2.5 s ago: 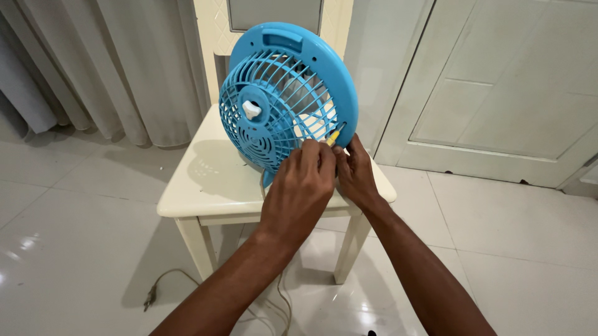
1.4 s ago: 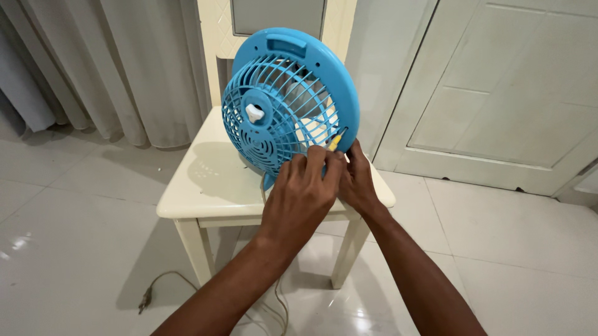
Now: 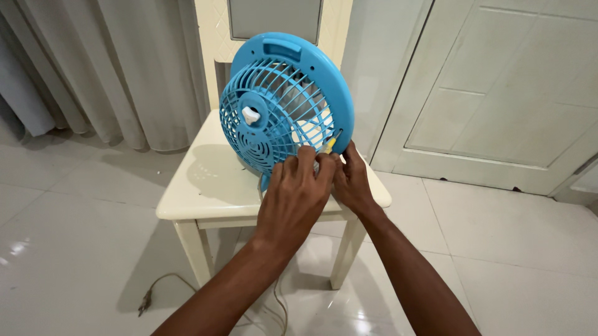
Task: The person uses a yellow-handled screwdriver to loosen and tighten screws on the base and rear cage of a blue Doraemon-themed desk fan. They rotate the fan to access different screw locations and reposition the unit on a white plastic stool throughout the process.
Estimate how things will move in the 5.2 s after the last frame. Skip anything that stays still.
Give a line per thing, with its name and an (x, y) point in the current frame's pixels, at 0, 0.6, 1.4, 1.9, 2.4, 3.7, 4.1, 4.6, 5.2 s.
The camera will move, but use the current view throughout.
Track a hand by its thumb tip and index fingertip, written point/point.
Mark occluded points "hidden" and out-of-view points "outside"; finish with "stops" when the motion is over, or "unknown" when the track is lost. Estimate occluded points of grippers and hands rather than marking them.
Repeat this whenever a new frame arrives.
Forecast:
left hand: (313, 175)/(319, 159) (326, 164)/(307, 169) (316, 175)/(323, 156) (322, 166)/(308, 169) (320, 168)/(307, 150) (314, 174)/(316, 155) (311, 175)/(313, 162) (325, 167)/(303, 160) (323, 163)/(309, 165)

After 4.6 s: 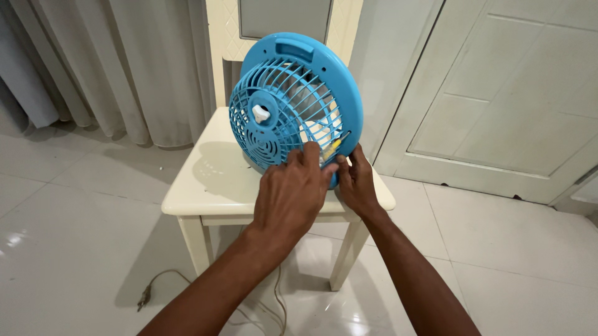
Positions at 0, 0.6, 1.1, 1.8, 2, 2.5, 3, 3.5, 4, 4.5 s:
left hand: (332, 168)/(311, 161) (330, 164)/(317, 166) (315, 177)/(318, 154) (327, 159)/(308, 166) (329, 171)/(314, 155) (315, 178)/(317, 158) (328, 161)/(309, 170) (317, 175)/(317, 157) (330, 162)/(313, 168) (320, 173)/(315, 159)

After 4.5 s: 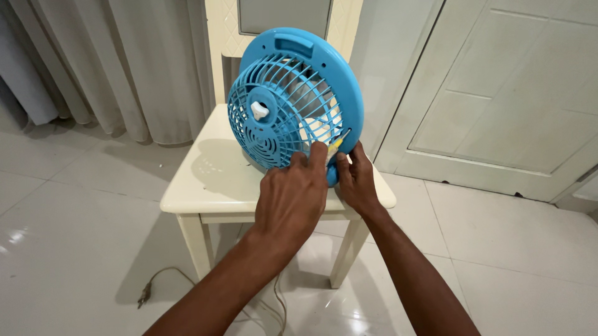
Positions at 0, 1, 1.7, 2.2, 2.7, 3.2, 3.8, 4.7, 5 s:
yellow-handled screwdriver: (334, 147) (330, 146) (331, 145) (337, 143) (329, 147) (332, 152) (324, 156) (198, 131) (205, 129)
left hand: (320, 172)/(315, 157) (325, 162)/(308, 163) (328, 160)/(313, 163) (318, 176)/(325, 156) (325, 163)/(307, 168) (318, 179)/(313, 167) (321, 171)/(305, 179) (217, 132)/(217, 143) (222, 129)/(224, 134)
right hand: (341, 154)/(339, 135) (339, 154)/(339, 135) (340, 154)/(340, 138) (341, 156)/(340, 141) (339, 157)/(361, 129) (344, 150)/(358, 131) (344, 146)/(350, 133) (346, 140)/(362, 125) (349, 132)/(359, 119)

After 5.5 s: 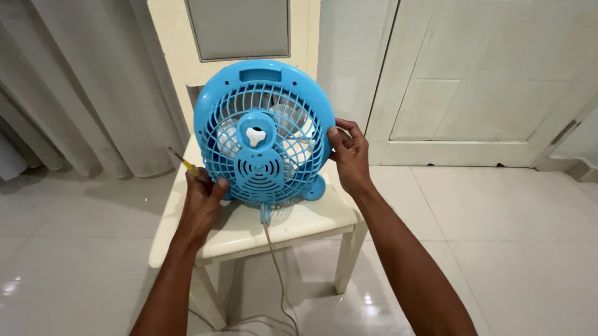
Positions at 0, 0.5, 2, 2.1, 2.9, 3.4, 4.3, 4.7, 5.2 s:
blue desk fan: (264, 133) (260, 139) (303, 165) (301, 165) (267, 141) (250, 136) stops
yellow-handled screwdriver: (192, 169) (187, 168) (263, 196) (261, 195) (200, 189) (186, 184) stops
left hand: (226, 177)/(211, 172) (228, 180)/(214, 166) (292, 221)/(261, 176) (291, 222)/(260, 176) (262, 201)/(209, 179) (248, 194)/(206, 174) (244, 200)/(207, 174) (245, 200)/(204, 175) (243, 200)/(202, 175)
right hand: (332, 129)/(330, 121) (332, 130)/(326, 122) (341, 130)/(323, 126) (337, 144)/(321, 140) (326, 168)/(323, 151) (327, 169)/(320, 155) (328, 170)/(302, 148) (330, 169)/(306, 153) (338, 174)/(316, 160)

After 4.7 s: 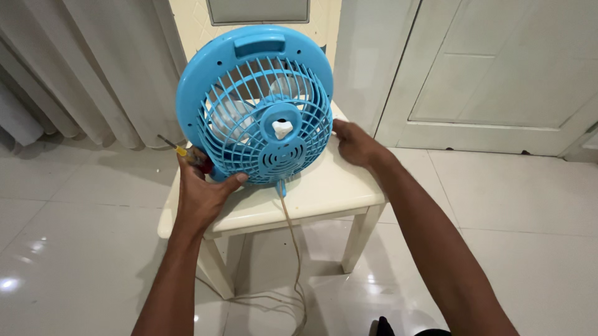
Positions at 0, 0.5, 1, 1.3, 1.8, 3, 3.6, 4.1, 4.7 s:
blue desk fan: (255, 108) (254, 109) (256, 106) (257, 109) (271, 108) (275, 109) stops
yellow-handled screwdriver: (185, 154) (183, 154) (180, 150) (164, 147) (273, 109) (305, 77) (305, 78) (306, 80) (307, 83)
left hand: (249, 176)/(206, 146) (246, 176)/(204, 147) (197, 161)/(196, 141) (176, 157)/(179, 159) (271, 132)/(259, 116) (294, 102)/(297, 80) (292, 112)/(302, 84) (320, 90)/(301, 90) (297, 117)/(304, 100)
right hand: (343, 148)/(317, 129) (350, 153)/(328, 137) (345, 67)/(342, 53) (307, 49)/(298, 37) (321, 59)/(318, 46) (323, 63)/(315, 55) stops

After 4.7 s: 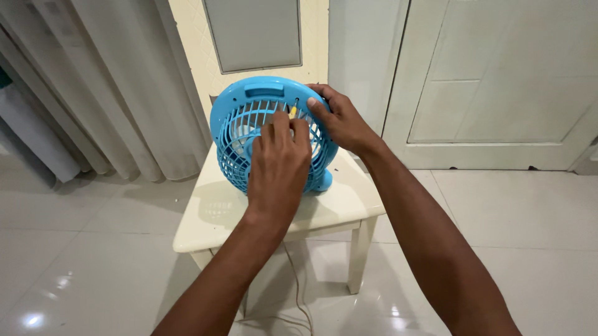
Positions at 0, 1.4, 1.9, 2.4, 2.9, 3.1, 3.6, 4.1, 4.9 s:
left hand: (287, 142)/(291, 128) (280, 137)/(282, 125) (299, 120)/(279, 128) (285, 140)/(287, 122) (299, 122)/(279, 128) (284, 138)/(282, 115) (295, 130)/(279, 135) (283, 144)/(283, 113) (283, 139)/(280, 115)

